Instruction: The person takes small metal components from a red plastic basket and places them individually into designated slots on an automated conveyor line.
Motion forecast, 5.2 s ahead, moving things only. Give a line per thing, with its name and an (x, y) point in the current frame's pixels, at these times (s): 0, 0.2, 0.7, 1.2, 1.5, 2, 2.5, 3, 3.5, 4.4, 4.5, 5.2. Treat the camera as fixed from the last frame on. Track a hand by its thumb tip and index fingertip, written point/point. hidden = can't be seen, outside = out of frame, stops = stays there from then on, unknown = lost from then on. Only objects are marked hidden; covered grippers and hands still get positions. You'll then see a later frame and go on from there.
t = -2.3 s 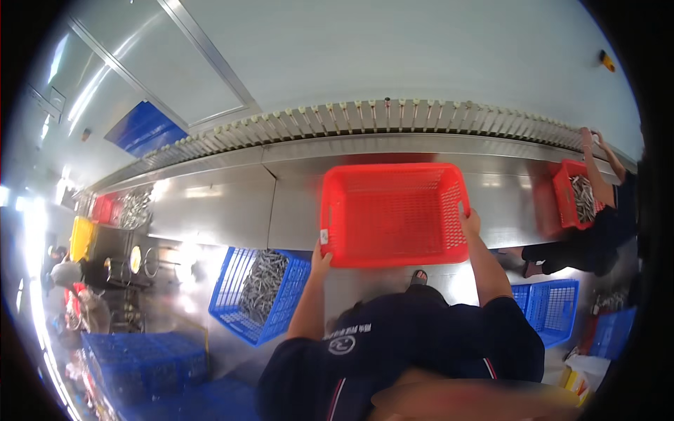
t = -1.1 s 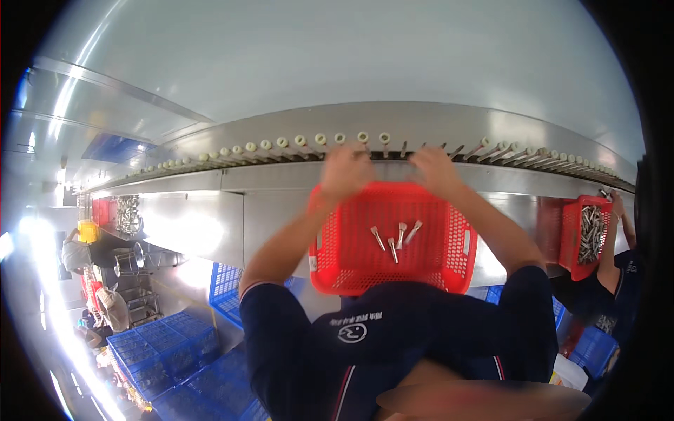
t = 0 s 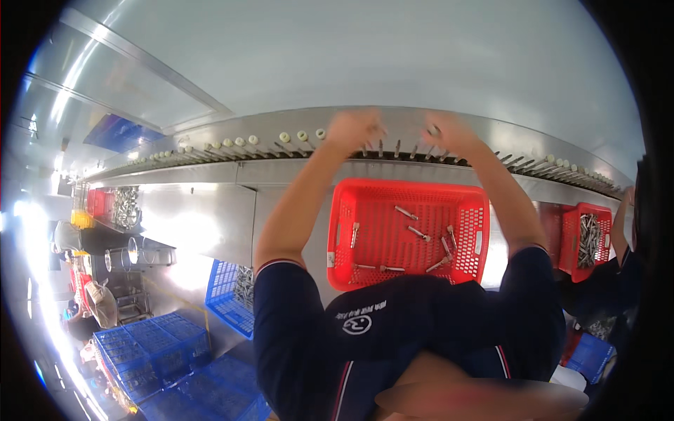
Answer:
bunch of small metal components: hidden hidden hidden hidden hidden hidden hidden hidden hidden (343, 119) (363, 183) hidden
left hand: (384, 152)/(380, 137) (378, 196)/(379, 175) (349, 135)/(341, 129) (339, 192)/(333, 180) (319, 144)/(314, 131) (359, 233)/(364, 220) (286, 146)/(277, 126) (337, 120)/(326, 117) (344, 222)/(341, 201) (341, 236)/(335, 226) (358, 259)/(358, 243) (323, 119)/(316, 117)
right hand: (416, 143)/(423, 138) (424, 210)/(425, 192) (366, 142)/(375, 133) (388, 197)/(385, 179) (326, 150)/(326, 133) (375, 193)/(382, 184) (347, 282)/(350, 275) (372, 139)/(365, 121) (403, 219)/(402, 210) (333, 132)/(344, 127) (360, 191)/(367, 183) (339, 106)/(345, 112)

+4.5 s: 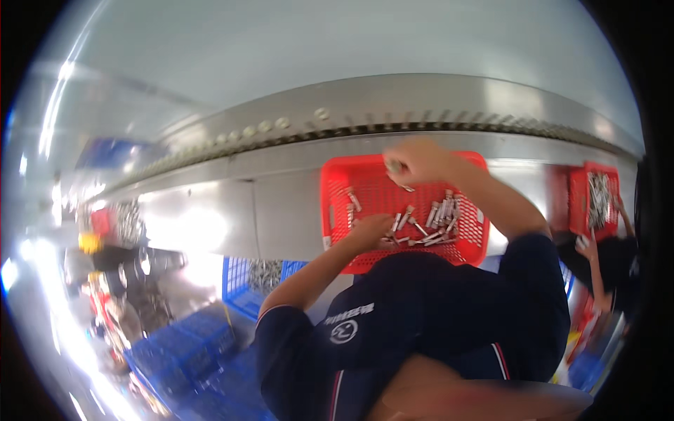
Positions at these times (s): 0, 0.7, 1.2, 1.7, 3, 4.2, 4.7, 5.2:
left hand: (393, 242)/(390, 226) (340, 104)/(332, 102) (332, 148)/(319, 132) (312, 108)/(307, 104) (379, 201)/(379, 179) (355, 183)/(348, 166) (319, 101)/(307, 97) (367, 193)/(365, 181)
right hand: (393, 176)/(399, 167) (358, 89)/(364, 94) (386, 156)/(381, 134) (332, 107)/(339, 103) (427, 193)/(419, 182) (399, 187)/(391, 171) (334, 114)/(339, 105) (396, 185)/(387, 175)

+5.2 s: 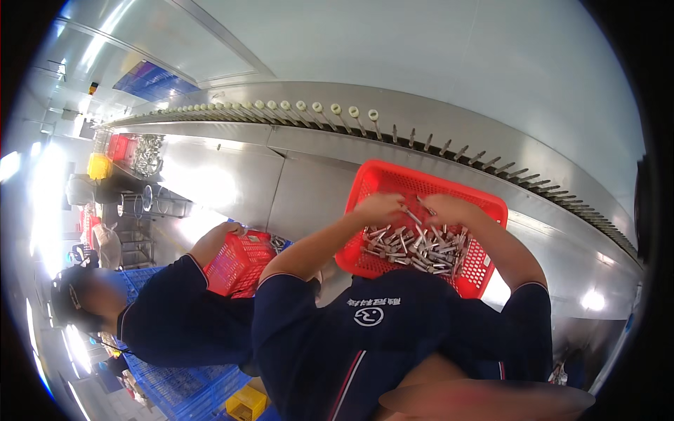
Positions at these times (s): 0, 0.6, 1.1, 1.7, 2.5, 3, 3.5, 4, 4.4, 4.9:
bunch of small metal components: hidden hidden hidden hidden (396, 127) (441, 120) hidden hidden hidden hidden
bunch of small metal components: hidden hidden hidden hidden hidden hidden (386, 126) (425, 111) hidden hidden
left hand: (397, 215)/(400, 203) (375, 125)/(373, 109) (386, 222)/(395, 201) (380, 123)/(371, 115) (384, 155)/(380, 138) (409, 134)/(401, 128) (369, 135)/(365, 124) (399, 117)/(388, 112) (388, 190)/(386, 175) (387, 133)/(382, 125)
right hand: (429, 219)/(423, 205) (386, 125)/(392, 119) (435, 198)/(437, 194) (390, 126)/(396, 117) (411, 153)/(414, 134) (429, 124)/(436, 122) (409, 162)/(405, 142) (416, 115)/(423, 111) (424, 212)/(423, 200) (394, 138)/(401, 134)

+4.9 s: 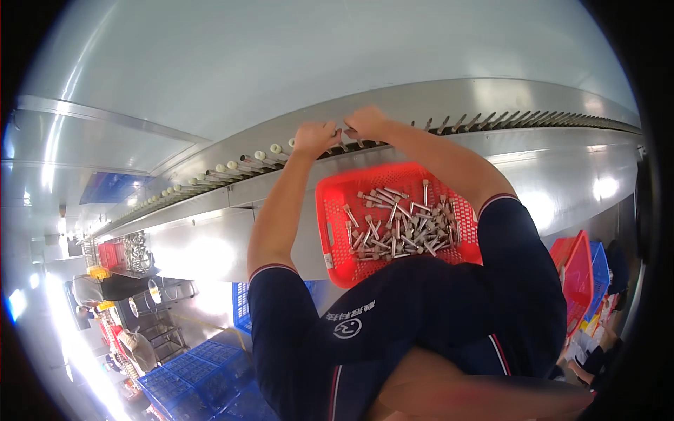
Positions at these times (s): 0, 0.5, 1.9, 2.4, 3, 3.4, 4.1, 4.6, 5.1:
left hand: (337, 133)/(328, 126) (391, 237)/(389, 221) (351, 167)/(341, 148) (364, 116)/(350, 116) (387, 242)/(383, 229) (359, 210)/(355, 203) (391, 134)/(375, 130) (393, 253)/(387, 236) (399, 118)/(389, 105)
right hand: (348, 135)/(354, 126) (409, 222)/(408, 209) (422, 148)/(422, 130) (458, 85)/(457, 83) (368, 137)/(363, 114) (412, 158)/(419, 150) (437, 219)/(434, 201) (368, 122)/(369, 110) (428, 232)/(429, 213)

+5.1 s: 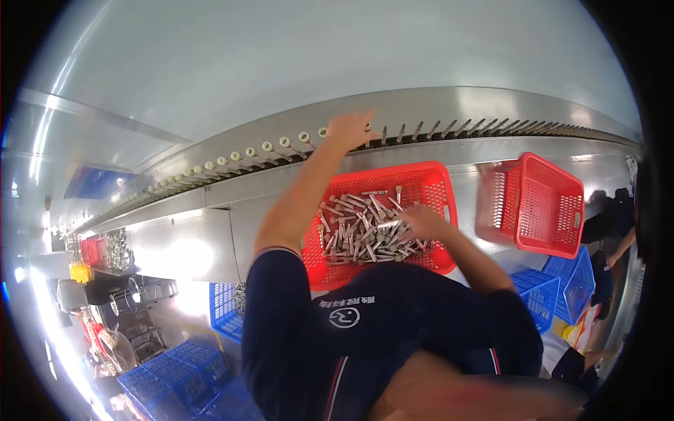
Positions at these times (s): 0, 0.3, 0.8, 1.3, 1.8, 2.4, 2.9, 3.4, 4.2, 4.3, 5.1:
left hand: (375, 128)/(366, 116) (393, 115)/(386, 111) (376, 244)/(371, 232) (382, 126)/(378, 116) (388, 232)/(387, 215) (384, 129)/(377, 116) (370, 245)/(373, 228) (376, 123)/(364, 116) (355, 128)/(347, 110) (360, 121)/(351, 109) (320, 132)/(312, 118)
right hand: (400, 233)/(401, 216) (417, 197)/(419, 186) (361, 130)/(364, 116) (426, 156)/(435, 148) (389, 150)/(394, 139) (428, 70)/(437, 71) (396, 164)/(393, 153) (386, 109)/(395, 103) (362, 118)/(361, 98) (371, 116)/(373, 104) (331, 131)/(329, 113)

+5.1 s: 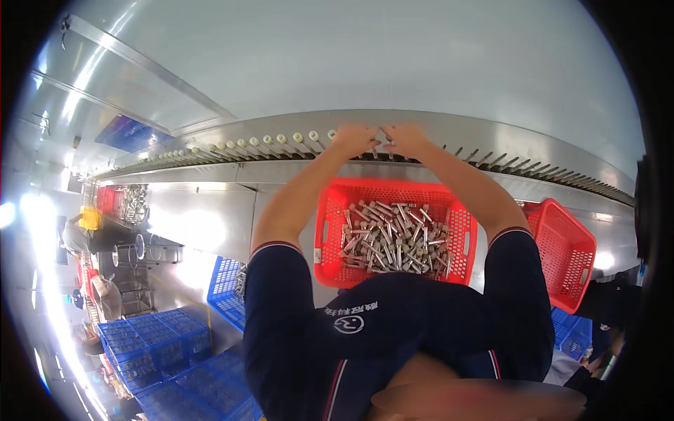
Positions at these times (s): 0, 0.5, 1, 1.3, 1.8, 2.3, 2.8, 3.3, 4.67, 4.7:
left hand: (377, 144)/(373, 129) (376, 187)/(376, 163) (364, 118)/(355, 119) (380, 246)/(383, 237) (354, 144)/(345, 136) (372, 212)/(373, 186) (331, 135)/(324, 135) (347, 186)/(340, 168) (323, 142)/(314, 140) (326, 140)/(317, 139)
right hand: (388, 145)/(389, 129) (413, 206)/(418, 181) (383, 143)/(391, 135) (397, 162)/(405, 155) (363, 142)/(368, 127) (407, 221)/(402, 205) (361, 130)/(362, 121) (405, 225)/(395, 205) (336, 148)/(335, 134) (337, 145)/(338, 135)

